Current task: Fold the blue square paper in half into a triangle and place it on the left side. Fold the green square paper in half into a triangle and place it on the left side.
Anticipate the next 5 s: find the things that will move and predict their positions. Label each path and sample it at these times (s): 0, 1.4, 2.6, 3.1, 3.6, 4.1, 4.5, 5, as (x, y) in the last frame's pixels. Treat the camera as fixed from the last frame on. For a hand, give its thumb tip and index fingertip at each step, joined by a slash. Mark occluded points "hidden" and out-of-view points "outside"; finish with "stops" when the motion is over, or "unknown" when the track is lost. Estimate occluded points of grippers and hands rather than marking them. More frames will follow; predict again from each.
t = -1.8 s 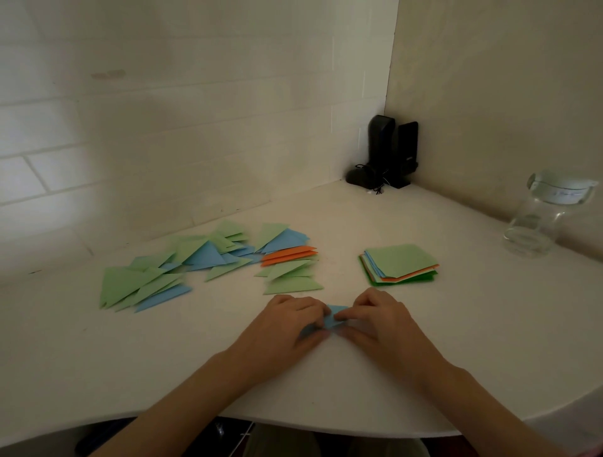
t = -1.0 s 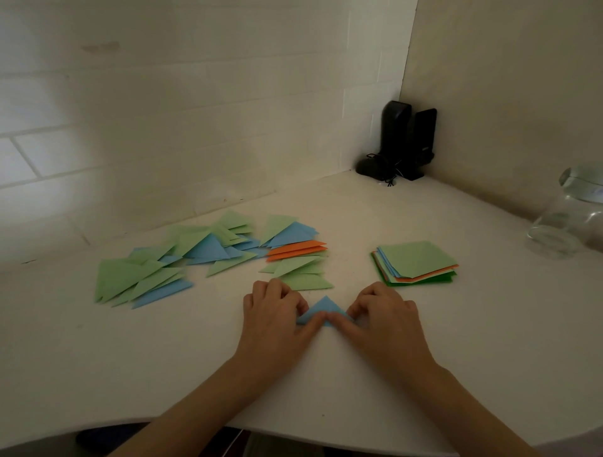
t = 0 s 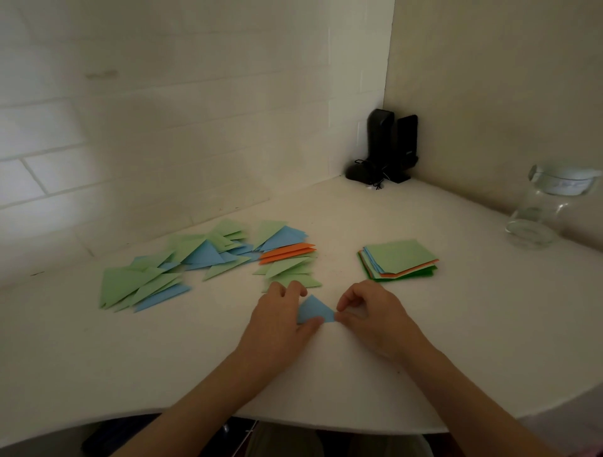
blue square paper: (315, 310) (268, 225) (262, 227) stops
light green square paper: (401, 255) (399, 253) (339, 295) (335, 294) (334, 301) (335, 307) stops
left hand: (320, 310)/(308, 286) (268, 227)/(255, 213) (330, 319)/(323, 319) (333, 325)/(333, 310) (310, 324)/(322, 292) (322, 325)/(329, 319) (335, 328)/(329, 326) (334, 323)/(312, 319)
right hand: (333, 314)/(339, 308) (396, 268)/(394, 267) (331, 318)/(335, 325) (325, 324)/(333, 309) (333, 320)/(334, 309) (337, 326)/(340, 331) (347, 332)/(348, 330) (337, 328)/(352, 333)

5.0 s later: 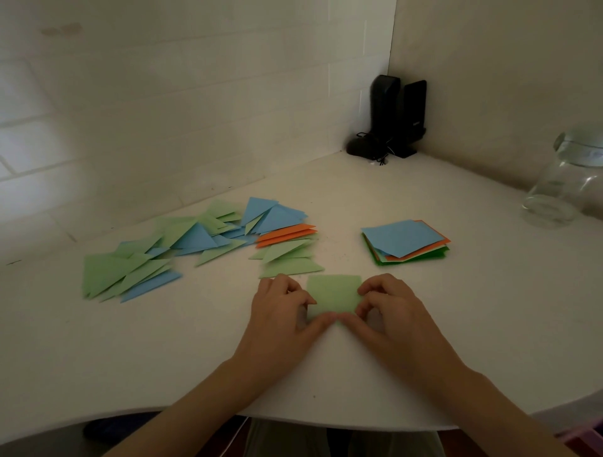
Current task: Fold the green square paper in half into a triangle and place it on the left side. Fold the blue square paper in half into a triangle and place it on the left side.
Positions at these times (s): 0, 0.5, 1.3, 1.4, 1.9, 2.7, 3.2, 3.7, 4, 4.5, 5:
light green square paper: (334, 295) (334, 299) (349, 304) (342, 308) (325, 298) (323, 299) (324, 302) (330, 300) (305, 269) (254, 203) (250, 206)
blue square paper: (402, 237) (402, 237) (402, 237) (402, 237) (402, 237) (402, 237) (402, 237) (402, 237) (394, 237) (350, 259) (337, 282)
left hand: (338, 312)/(313, 306) (323, 312)/(311, 308) (348, 333)/(336, 319) (341, 342)/(322, 325) (307, 304)/(298, 308) (309, 299)/(294, 306) (306, 303)/(307, 285) (330, 299)/(324, 276) (299, 266)/(291, 251) (254, 203)/(245, 199) (246, 200)/(233, 179)
right hand: (341, 317)/(357, 322) (351, 316)/(358, 298) (392, 306)/(356, 275) (365, 303)/(345, 280) (342, 301)/(350, 307) (336, 299)/(358, 298) (347, 300)/(357, 295) (353, 299)/(360, 296) (384, 258)/(393, 242) (347, 266)/(351, 272) (331, 304)/(332, 308)

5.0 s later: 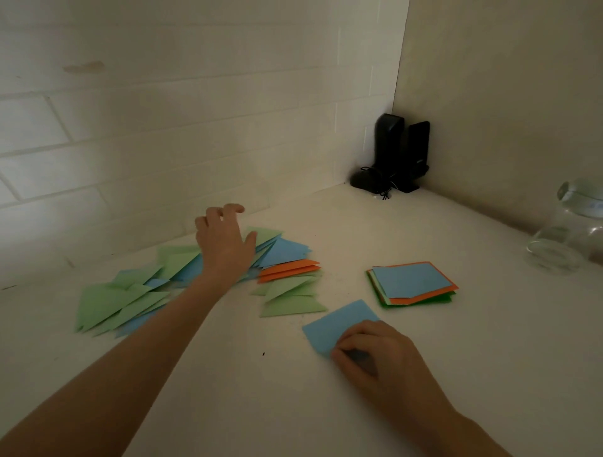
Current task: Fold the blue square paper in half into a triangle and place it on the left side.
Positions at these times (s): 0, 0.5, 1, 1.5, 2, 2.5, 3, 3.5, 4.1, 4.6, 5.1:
blue square paper: (341, 326) (346, 328) (341, 329) (342, 332) (335, 342) (346, 348) (346, 345) (348, 348) (361, 358) (327, 354) (318, 338)
left hand: (251, 232)/(239, 211) (332, 350)/(328, 346) (326, 350)/(328, 338) (312, 358)/(325, 334) (319, 361)/(325, 353) (340, 365)/(332, 363) (346, 357)/(317, 353) (325, 363)/(312, 353) (378, 398)/(359, 370) (313, 367)/(307, 363) (314, 338)/(292, 350)
right hand: (335, 351)/(336, 354) (331, 355)/(344, 361) (333, 357)/(344, 334) (330, 354)/(337, 345) (339, 346)/(333, 348) (352, 386)/(353, 372) (348, 370)/(367, 375) (364, 367)/(370, 349) (404, 373)/(370, 337) (348, 409)/(334, 336) (325, 338)/(340, 342)

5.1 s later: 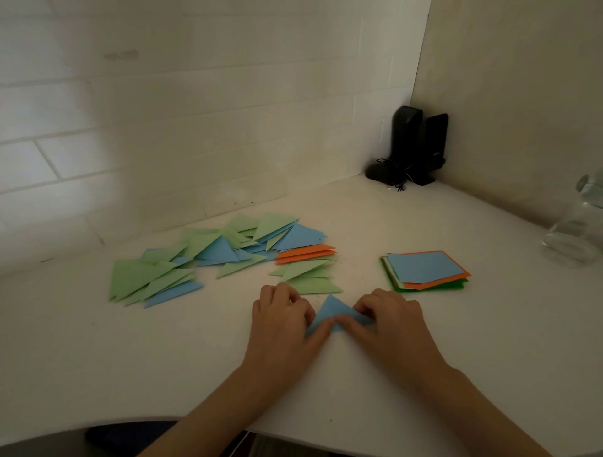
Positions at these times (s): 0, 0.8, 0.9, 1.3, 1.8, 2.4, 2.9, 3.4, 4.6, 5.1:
blue square paper: (334, 314) (334, 321) (334, 320) (337, 317) (290, 258) (275, 225) (269, 230) stops
blue square paper: (425, 267) (425, 267) (425, 267) (425, 267) (425, 267) (407, 262) (353, 310) (352, 312) (349, 321) (355, 325)
left hand: (330, 315)/(309, 326) (304, 321)/(302, 313) (308, 321)/(315, 305) (339, 327)/(326, 292) (281, 255)/(278, 249) (262, 216)/(256, 207) (336, 326)/(336, 320) (341, 329)/(332, 332) (327, 341)/(339, 319) (348, 335)/(331, 330)
right hand: (341, 315)/(355, 320) (364, 319)/(359, 307) (364, 318)/(359, 308) (366, 317)/(359, 311) (409, 288)/(417, 268) (401, 269)/(394, 268) (345, 338)/(344, 339) (344, 332)/(358, 339) (355, 323)/(358, 330) (364, 353)/(365, 348)

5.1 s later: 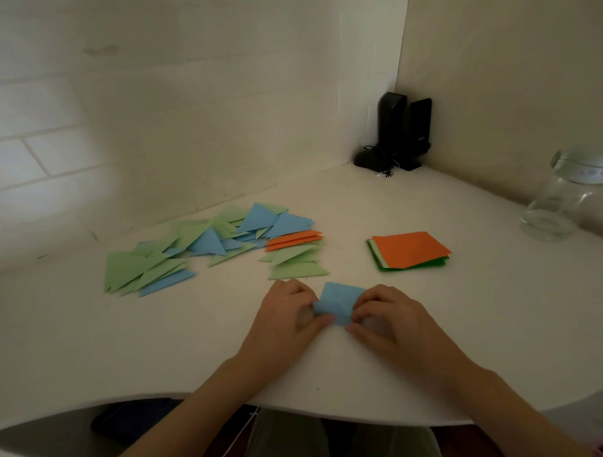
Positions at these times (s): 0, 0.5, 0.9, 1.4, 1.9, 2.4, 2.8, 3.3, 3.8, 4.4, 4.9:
blue square paper: (340, 302) (339, 300) (343, 304) (348, 306) (326, 304) (313, 296) (313, 299) (313, 302) (317, 300) (272, 239) (267, 246)
left hand: (334, 312)/(318, 310) (337, 310)/(317, 310) (322, 307)/(310, 298) (353, 328)/(342, 312) (321, 314)/(312, 317) (316, 296)/(295, 303) (311, 296)/(296, 302) (293, 300)/(294, 284) (320, 300)/(310, 281) (261, 234)/(260, 228) (314, 260)/(319, 244)
right hand: (348, 328)/(351, 324) (341, 320)/(357, 324) (353, 321)/(354, 304) (380, 325)/(356, 293) (337, 307)/(336, 305) (318, 299)/(336, 302) (323, 299)/(339, 297) (334, 302)/(343, 294) (333, 301)/(342, 294) (390, 270)/(395, 251) (403, 261)/(403, 256)

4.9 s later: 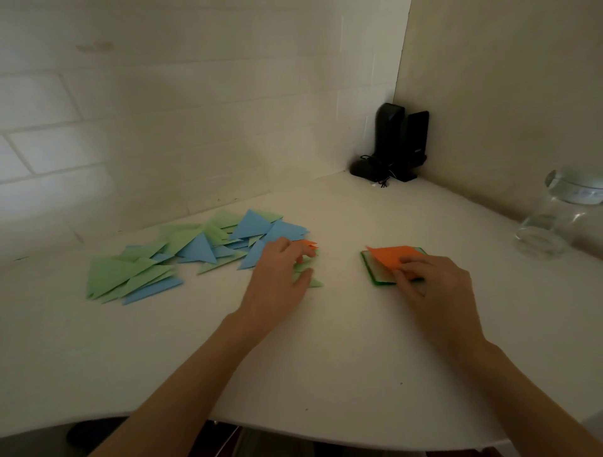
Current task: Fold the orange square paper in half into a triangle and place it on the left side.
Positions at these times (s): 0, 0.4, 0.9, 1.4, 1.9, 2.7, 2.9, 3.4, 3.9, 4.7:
orange square paper: (397, 257) (356, 308) (345, 313) (344, 311) (342, 316) (341, 316) (341, 317) (340, 318) (341, 320) (335, 332)
left hand: (307, 271)/(313, 255) (341, 341)/(339, 322) (335, 340)/(326, 339) (338, 340)/(332, 331) (317, 345)/(331, 323) (329, 331)/(334, 330) (331, 334)/(318, 331) (336, 324)/(317, 321) (317, 322)/(326, 311) (353, 366)/(330, 337)
right hand: (398, 275)/(397, 270) (350, 332)/(344, 329) (340, 347)/(352, 346) (335, 343)/(352, 333) (333, 339)/(339, 332) (350, 348)/(352, 340) (356, 341)/(358, 341) (347, 336)/(363, 336) (350, 339)/(357, 327) (378, 344)/(352, 303)

